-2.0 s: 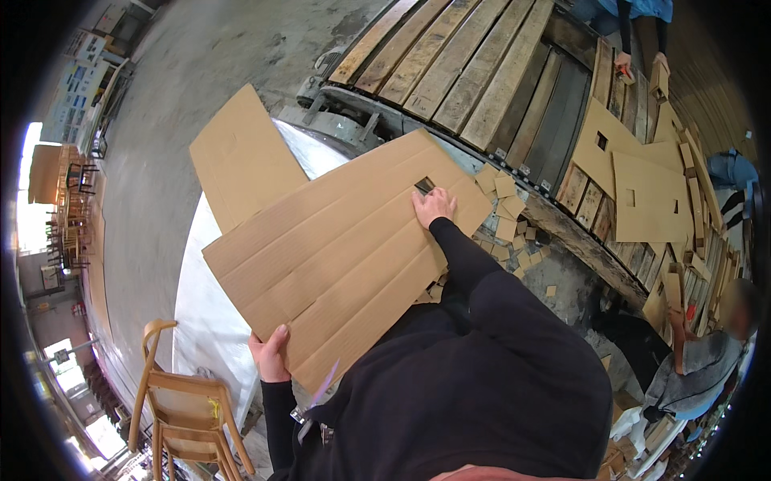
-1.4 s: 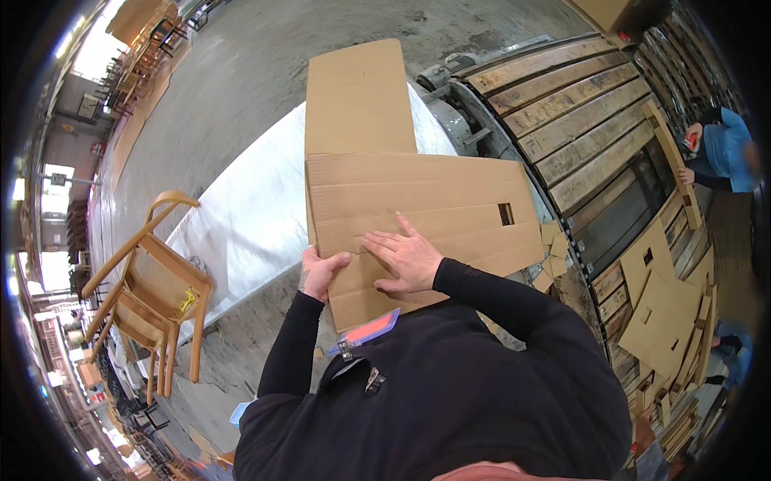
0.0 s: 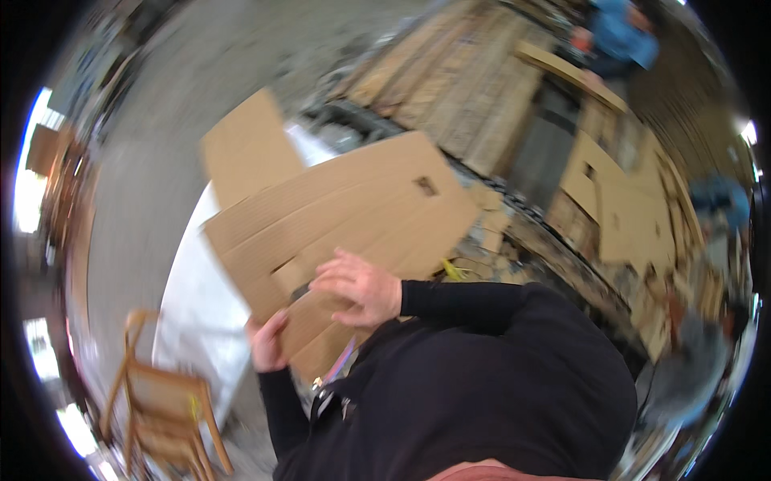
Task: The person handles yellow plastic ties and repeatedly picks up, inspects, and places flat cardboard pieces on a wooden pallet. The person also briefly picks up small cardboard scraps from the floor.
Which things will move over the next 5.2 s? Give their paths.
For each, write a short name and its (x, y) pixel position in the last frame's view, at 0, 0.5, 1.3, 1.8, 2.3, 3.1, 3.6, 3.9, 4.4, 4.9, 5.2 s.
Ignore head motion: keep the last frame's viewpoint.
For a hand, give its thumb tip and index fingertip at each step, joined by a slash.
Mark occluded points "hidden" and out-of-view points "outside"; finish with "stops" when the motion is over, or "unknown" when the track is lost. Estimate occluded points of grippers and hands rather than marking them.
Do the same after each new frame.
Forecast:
large cardboard sheet with punch-out holes: (343, 234) (522, 131) (639, 195) stops
large cardboard sheet with punch-out holes: (251, 154) (251, 154) (251, 154) (242, 191) (240, 207) (258, 268) (252, 300) (255, 317) (266, 284) (282, 273) (291, 266)
left hand: (282, 315)/(272, 296) (487, 164)/(495, 160) (311, 267)/(321, 273) (286, 266)/(295, 255) (262, 277)/(266, 280) (257, 365)/(255, 363) (248, 407)/(247, 408) (243, 423)/(238, 421) (254, 382)/(249, 380) (267, 359)/(264, 361) (272, 354)/(265, 356)
right hand: (340, 313)/(320, 282) (543, 271)/(546, 251) (393, 233)/(397, 231) (325, 247)/(335, 239) (307, 270)/(307, 265) (310, 213)/(304, 192) (302, 282)/(293, 251) (304, 299)/(311, 266) (304, 247)/(307, 213) (297, 359)/(267, 345) (302, 362)/(279, 341)

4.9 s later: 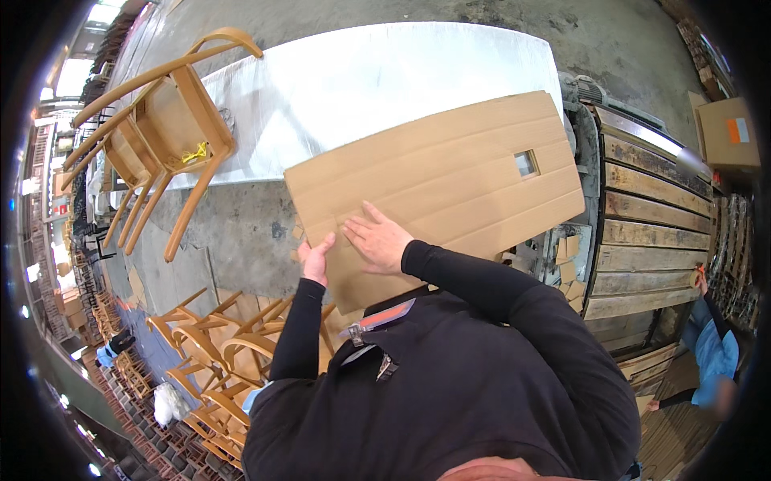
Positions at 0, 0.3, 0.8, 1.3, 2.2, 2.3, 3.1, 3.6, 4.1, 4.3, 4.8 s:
large cardboard sheet with punch-out holes: (436, 192) (442, 191) (555, 192) (637, 335) (589, 435) (589, 435) (589, 435) (589, 435) hidden hidden hidden
left hand: (334, 234)/(325, 227) (343, 235)/(331, 225) (418, 177)/(422, 163) (642, 324)/(648, 315) (421, 287)/(413, 291) (407, 308)/(398, 308) (351, 345)/(357, 340) (345, 346)/(346, 343) (454, 276)/(452, 272) (466, 274)/(465, 270) (481, 262)/(480, 256)
right hand: (367, 273)/(354, 230) (368, 280)/(366, 236) (555, 291)/(574, 273) (548, 396)/(549, 393) (479, 377)/(482, 377) (475, 370)/(481, 367) (390, 382)/(390, 376) (374, 374)/(370, 367) (485, 284)/(490, 285) (486, 276)/(493, 278) (488, 271)/(492, 272)

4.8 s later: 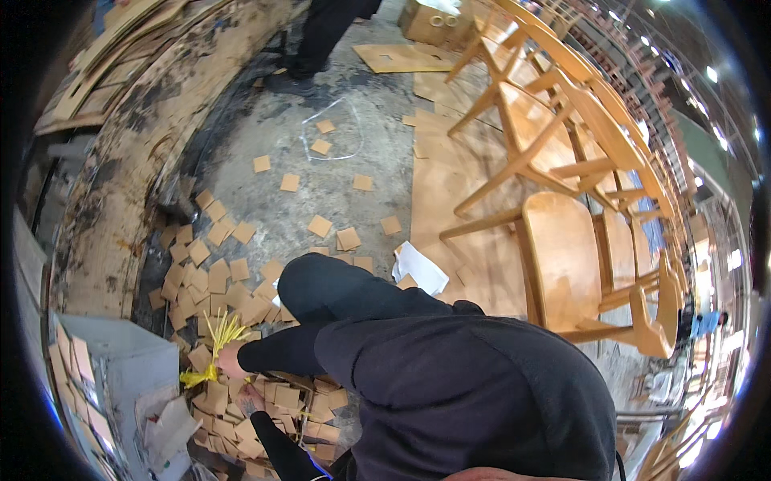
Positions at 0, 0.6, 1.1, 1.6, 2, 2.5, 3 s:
large bundle of yellow plastic ties: (211, 367) (213, 364) (219, 366) (196, 336) (188, 348) (209, 381) (220, 396)
small bunch of yellow plastic ties: (305, 455) (305, 455) (305, 455) (305, 455) (285, 453) (256, 448) (259, 442)
small square cardboard scrap: hidden hidden hidden hidden hidden (239, 456) (222, 444)
left hand: (250, 380)/(253, 386) (259, 374)/(260, 380) (242, 393)/(236, 397) (248, 384)/(241, 381) (293, 435)/(299, 440) (243, 455)/(234, 459) (231, 450)/(235, 447)
right hand: (237, 373)/(230, 364) (229, 354)/(216, 343) (212, 364)/(207, 364) (215, 365)/(210, 365) (196, 382)/(198, 376) (230, 404)/(223, 399) (248, 420)/(241, 421)

